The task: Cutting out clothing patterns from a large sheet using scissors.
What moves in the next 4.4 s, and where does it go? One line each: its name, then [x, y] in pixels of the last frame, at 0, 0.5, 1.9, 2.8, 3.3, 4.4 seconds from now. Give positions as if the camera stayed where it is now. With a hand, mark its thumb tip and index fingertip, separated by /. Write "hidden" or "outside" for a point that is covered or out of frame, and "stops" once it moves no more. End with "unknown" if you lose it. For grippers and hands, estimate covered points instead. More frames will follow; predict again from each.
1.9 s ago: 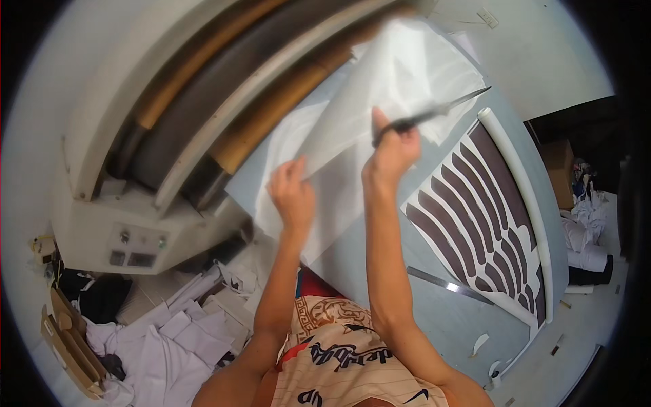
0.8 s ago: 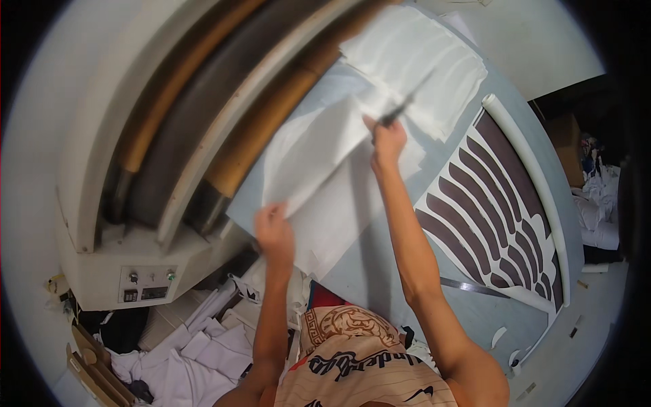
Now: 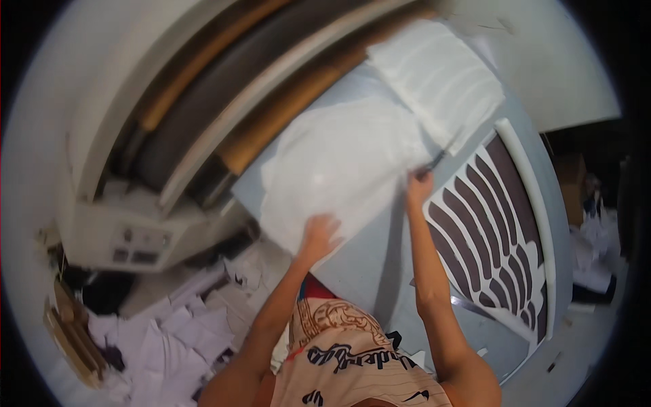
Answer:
black scissors: [437, 160] [372, 183] [321, 178] [385, 248] [411, 343] [378, 334]
brown sleeve pattern piece with logo: hidden hidden [283, 181] [294, 174] [394, 259] [403, 282]
left hand: [333, 233]/[336, 221] [270, 173]/[260, 167] [273, 176]/[271, 176] [282, 205]/[282, 194] [401, 307]/[408, 293] [380, 310]/[376, 315]
right hand: [413, 172]/[418, 172] [363, 205]/[370, 205] [318, 208]/[327, 200] [369, 268]/[374, 263] [400, 348]/[398, 353] [363, 344]/[358, 349]

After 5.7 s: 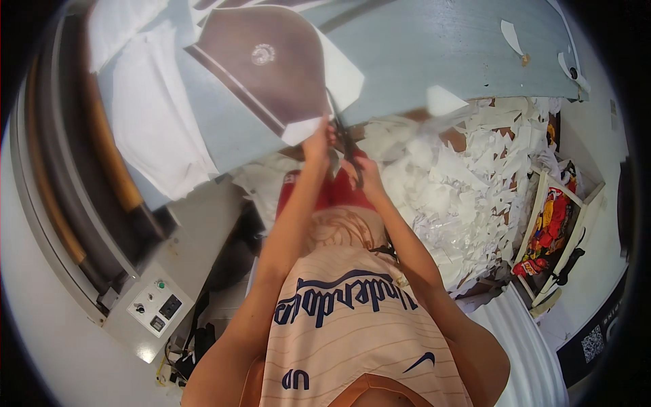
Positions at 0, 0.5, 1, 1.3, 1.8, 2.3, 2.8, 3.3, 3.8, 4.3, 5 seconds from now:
black scissors: [344, 140] [337, 130] [341, 106] [359, 101] [369, 148] [343, 156] [342, 153] [328, 141] [311, 125] [326, 123] [348, 69]
brown sleeve pattern piece with logo: [267, 66] [266, 59] [277, 56] [288, 59] [293, 55] [289, 54] [288, 57] [286, 59] [279, 61] [278, 56] [158, 97]
triangular white paper offcut: [346, 76] [347, 69] [357, 77] [355, 98] stops
narrow white paper offcut: [300, 131] [300, 125] [302, 133] [297, 144] [275, 132] [275, 133] [275, 134] [270, 138] [274, 142] [266, 124] [255, 97]
left hand: [326, 117]/[328, 123] [311, 116]/[317, 122] [315, 125]/[317, 133] [311, 141]/[311, 148] [296, 133]/[302, 136] [303, 137]/[308, 140] [302, 138]/[306, 141] [300, 142]/[304, 144] [299, 147]/[303, 150] [283, 170]/[267, 172] [128, 127]/[129, 135]
right hand: [340, 162]/[348, 172] [332, 144]/[336, 157] [335, 108]/[339, 124] [352, 99]/[359, 117] [372, 168]/[377, 182] [353, 176]/[369, 180] [354, 173]/[372, 171] [336, 157]/[356, 152] [325, 137]/[347, 123] [344, 137]/[366, 128] [357, 92]/[377, 100]

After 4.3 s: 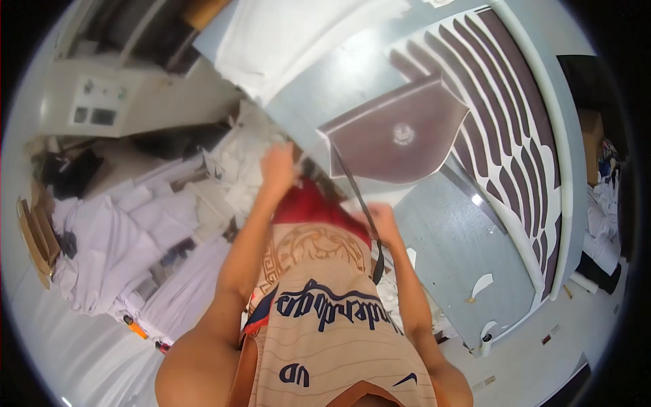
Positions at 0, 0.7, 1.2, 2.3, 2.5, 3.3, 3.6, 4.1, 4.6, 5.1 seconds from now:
black scissors: [357, 193] [407, 195] [364, 154] [347, 174] [346, 176] [381, 298] [404, 300] [426, 313] [436, 344] [488, 349]
brown sleeve pattern piece with logo: [401, 134] [347, 41] outside [297, 9] [304, 1] hidden hidden hidden hidden hidden
metal ruler: [475, 198] [475, 198] [475, 198] [475, 198] [475, 198] [475, 198] [476, 217] [485, 231] [449, 303] [494, 297]
triangular white paper offcut: [392, 195] [392, 195] [392, 195] [392, 195] [392, 195] [392, 195] [392, 195] [392, 195] [419, 276] [423, 266]
narrow white paper offcut: [357, 186] [412, 242] stops
curved white paper scrap: [482, 284] [482, 284] [482, 284] [482, 284] [482, 284] [482, 284] [482, 284] [482, 284] [482, 284] [486, 320]
left hand: [295, 167]/[286, 153] [300, 4]/[290, 5] [269, 18]/[273, 10] [311, 33]/[311, 14] [316, 17]/outside [425, 169]/[435, 155] [410, 168]/[412, 159] [428, 197]/[431, 192] [437, 274]/[440, 277] [483, 289]/[484, 287]
right hand: [353, 214]/[366, 225] [392, 209]/[391, 225] [348, 173]/[352, 190] [329, 179]/[335, 205] [324, 192]/[326, 213] [366, 290]/[349, 296] [399, 293]/[384, 297] [424, 310]/[412, 309] [433, 339]/[424, 339] [486, 340]/[482, 347]

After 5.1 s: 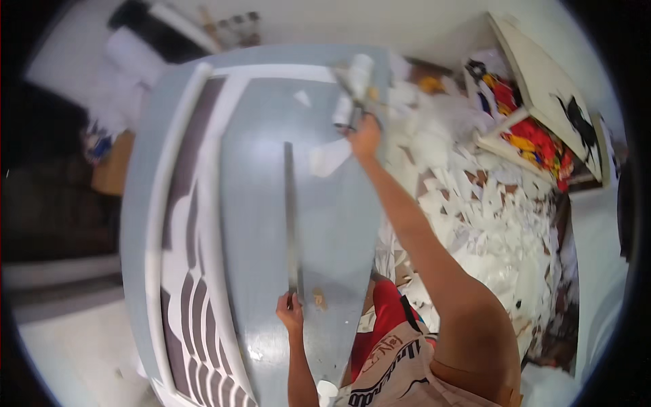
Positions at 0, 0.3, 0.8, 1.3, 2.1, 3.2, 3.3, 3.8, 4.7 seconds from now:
black scissors: [353, 99] [351, 84] [363, 86] [335, 131] outside outside outside outside outside
metal ruler: [291, 224] [340, 271] [331, 290] [318, 303] [313, 329] stops
small paper sheet with brown curved stripes: [352, 90] [357, 73] [357, 76] [318, 182] outside outside outside outside outside
curved white paper scrap: [329, 158] [375, 192] hidden hidden hidden hidden hidden hidden hidden
left hand: [296, 295]/[293, 293] [314, 320]/[310, 321] [309, 353]/[308, 362] [326, 332]/[299, 332] outside outside outside outside outside
right hand: [346, 126]/[363, 119] [359, 110]/[364, 103] [369, 106]/[374, 99] [340, 172]/[353, 168] outside outside outside outside outside

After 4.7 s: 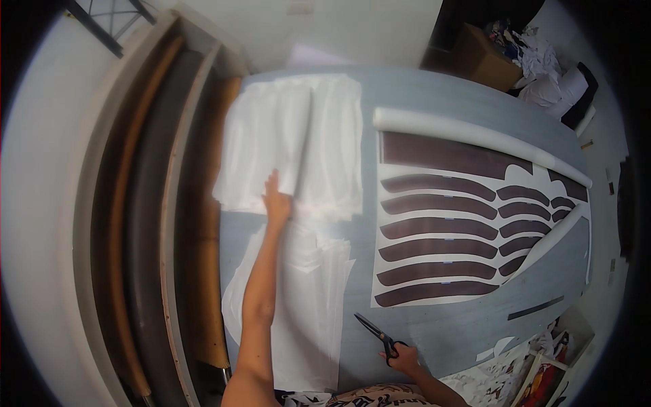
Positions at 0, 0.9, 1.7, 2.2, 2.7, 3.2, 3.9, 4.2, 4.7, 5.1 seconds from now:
black scissors: [380, 336] [380, 336] [376, 180] [373, 175] [372, 176] [371, 175] [364, 173] [361, 175] [401, 277] [478, 360]
small paper sheet with brown curved stripes: [277, 142] [299, 152] [312, 164] [316, 156] [313, 151] [307, 158] [296, 139] stops
left hand: [282, 195]/[277, 168] [314, 157]/[295, 143] [288, 97]/[265, 104] [282, 108]/[279, 91] [287, 91]/[276, 79] [279, 104]/[274, 90] [325, 154]/[306, 133] [326, 158]/[305, 139] [365, 312]/[352, 303] [433, 310]/[426, 294]
right hand: [382, 354]/[398, 355] [382, 355]/[398, 355] [360, 200]/[373, 193] [359, 200]/[372, 194] [358, 200]/[369, 196] [357, 199]/[367, 195] [351, 199]/[363, 191] [348, 197]/[361, 188] [388, 296]/[398, 298] [463, 375]/[465, 378]

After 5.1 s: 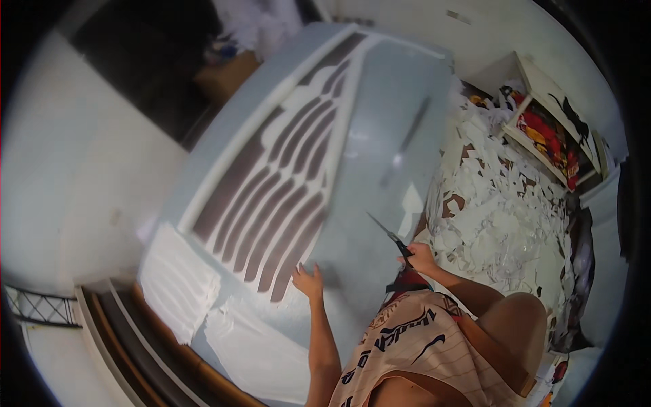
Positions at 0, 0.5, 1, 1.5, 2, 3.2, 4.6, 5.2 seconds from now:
black scissors: [395, 238] [473, 204] [489, 165] [473, 131] [453, 96] [431, 78] [429, 79] [419, 75]
large printed pattern sheet: [285, 173] [291, 150] [301, 147] [314, 138] [329, 117] [361, 101] stops
left hand: [316, 264]/[299, 264] [346, 179]/[329, 181] [376, 158]/[365, 152] [404, 124]/[397, 120] [421, 94]/[414, 92] [415, 77]/[415, 80] stops
right hand: [399, 260]/[409, 256] [474, 220]/[480, 220] [489, 179]/[495, 182] [478, 142]/[482, 142] [460, 102]/[464, 103] [439, 80]/[444, 82] [437, 82]/[443, 83] [426, 76]/[428, 80]

